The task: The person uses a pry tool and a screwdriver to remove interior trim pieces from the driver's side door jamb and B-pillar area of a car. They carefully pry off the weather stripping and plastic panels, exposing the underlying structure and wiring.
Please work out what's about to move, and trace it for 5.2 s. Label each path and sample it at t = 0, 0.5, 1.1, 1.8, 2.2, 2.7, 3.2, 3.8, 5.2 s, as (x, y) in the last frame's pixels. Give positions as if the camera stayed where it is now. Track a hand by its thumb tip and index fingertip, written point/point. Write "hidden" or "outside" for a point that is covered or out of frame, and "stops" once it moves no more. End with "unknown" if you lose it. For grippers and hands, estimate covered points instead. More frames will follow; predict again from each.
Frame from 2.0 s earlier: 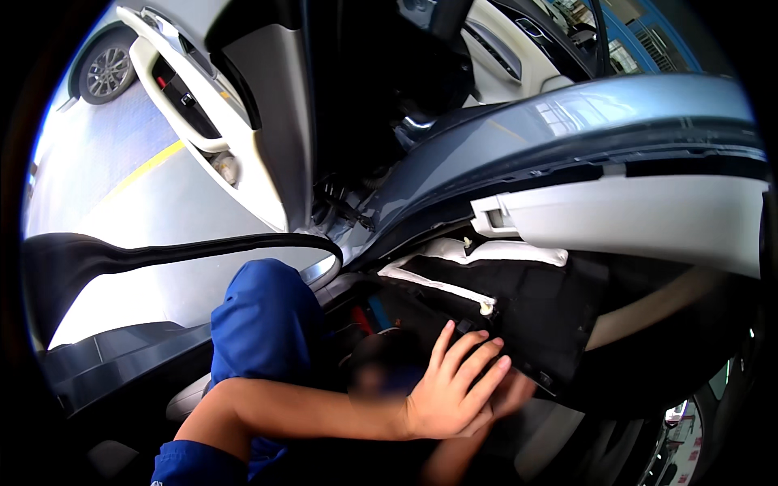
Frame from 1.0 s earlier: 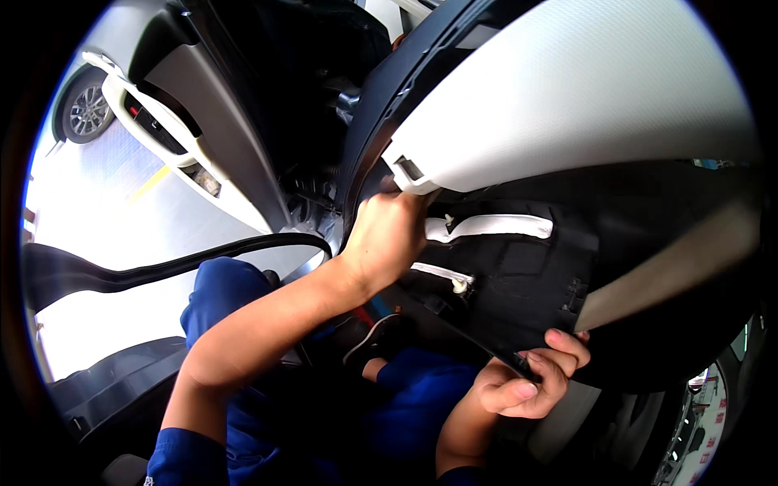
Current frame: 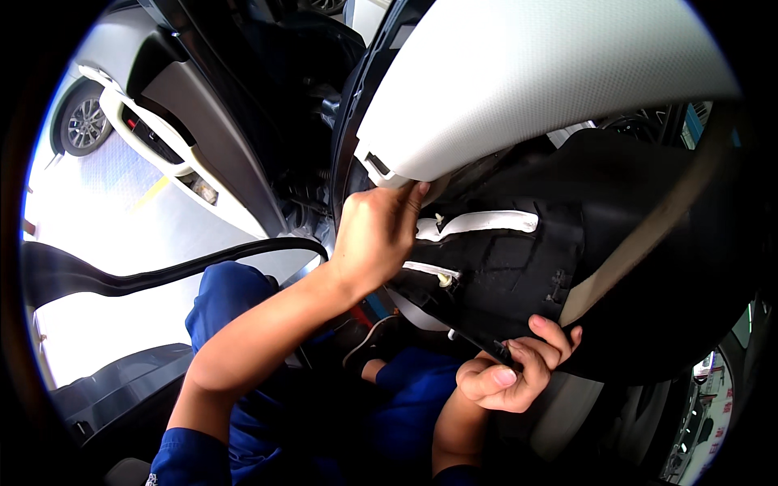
black plastic pillar trim panel with white felt strips: (489, 267) (489, 268) (489, 267) (489, 267) (490, 266) (491, 269) (493, 268) (487, 269) (431, 225)
left hand: (417, 192)/(415, 198) (407, 213)/(401, 195) (407, 218)/(401, 191) (409, 217)/(402, 195) (411, 213)/(404, 216) (413, 204)/(407, 206) (404, 219)/(400, 223) (406, 215)/(405, 211) (370, 226)/(370, 236)
right hand: (510, 370)/(511, 344) (502, 368)/(509, 343) (509, 367)/(511, 343) (509, 368)/(511, 343) (503, 369)/(512, 343) (504, 370)/(513, 342) (514, 368)/(515, 344) (509, 365)/(511, 342) (436, 276)/(464, 253)

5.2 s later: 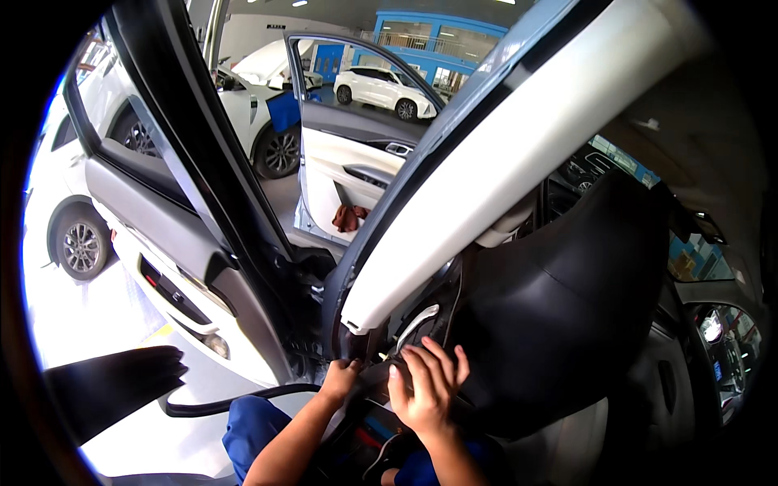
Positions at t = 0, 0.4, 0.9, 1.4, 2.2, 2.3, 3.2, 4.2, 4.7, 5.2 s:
black plastic pillar trim panel with white felt strips: (399, 350) (365, 376) (355, 385) (351, 373) stops
long off-white pillar trim panel: (511, 158) (511, 158) (511, 158) (511, 158) (511, 158) (511, 158) (474, 259) (469, 258) (477, 242) (475, 240)
blue-handled metal pry tool: hidden hidden hidden hidden hidden hidden (517, 429) (486, 454) (478, 412) (385, 341)
left hand: (357, 361)/(360, 369) (345, 363)/(334, 332) (369, 367)/(349, 319) (347, 373)/(342, 327) (330, 396)/(334, 393) (333, 397)/(337, 394) (370, 308)/(434, 312) (373, 303)/(424, 303) (373, 307)/(412, 292) (376, 311)/(409, 298)
right hand: (397, 369)/(407, 354) (374, 341)/(439, 302) (352, 293)/(446, 264) (367, 424)/(367, 425) (356, 443)/(361, 442) (361, 441)/(365, 437) (481, 463)/(503, 441) (550, 472)/(586, 426) (572, 451)/(620, 384) (399, 329)/(386, 294)

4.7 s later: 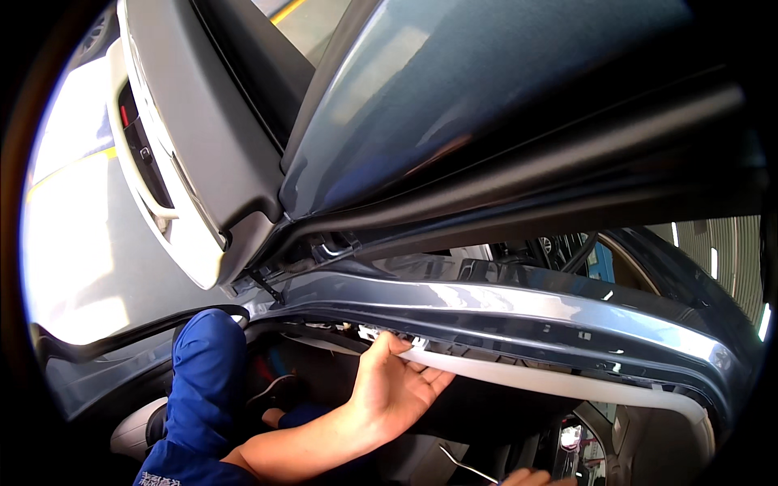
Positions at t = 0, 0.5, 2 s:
blue-handled metal pry tool: (484, 475) (422, 389) (424, 406)
left hand: (409, 338)/(439, 330) (408, 340)/(438, 339) (413, 351)/(441, 355)
right hand: outside (434, 380)/(447, 352) (429, 383)/(440, 367)

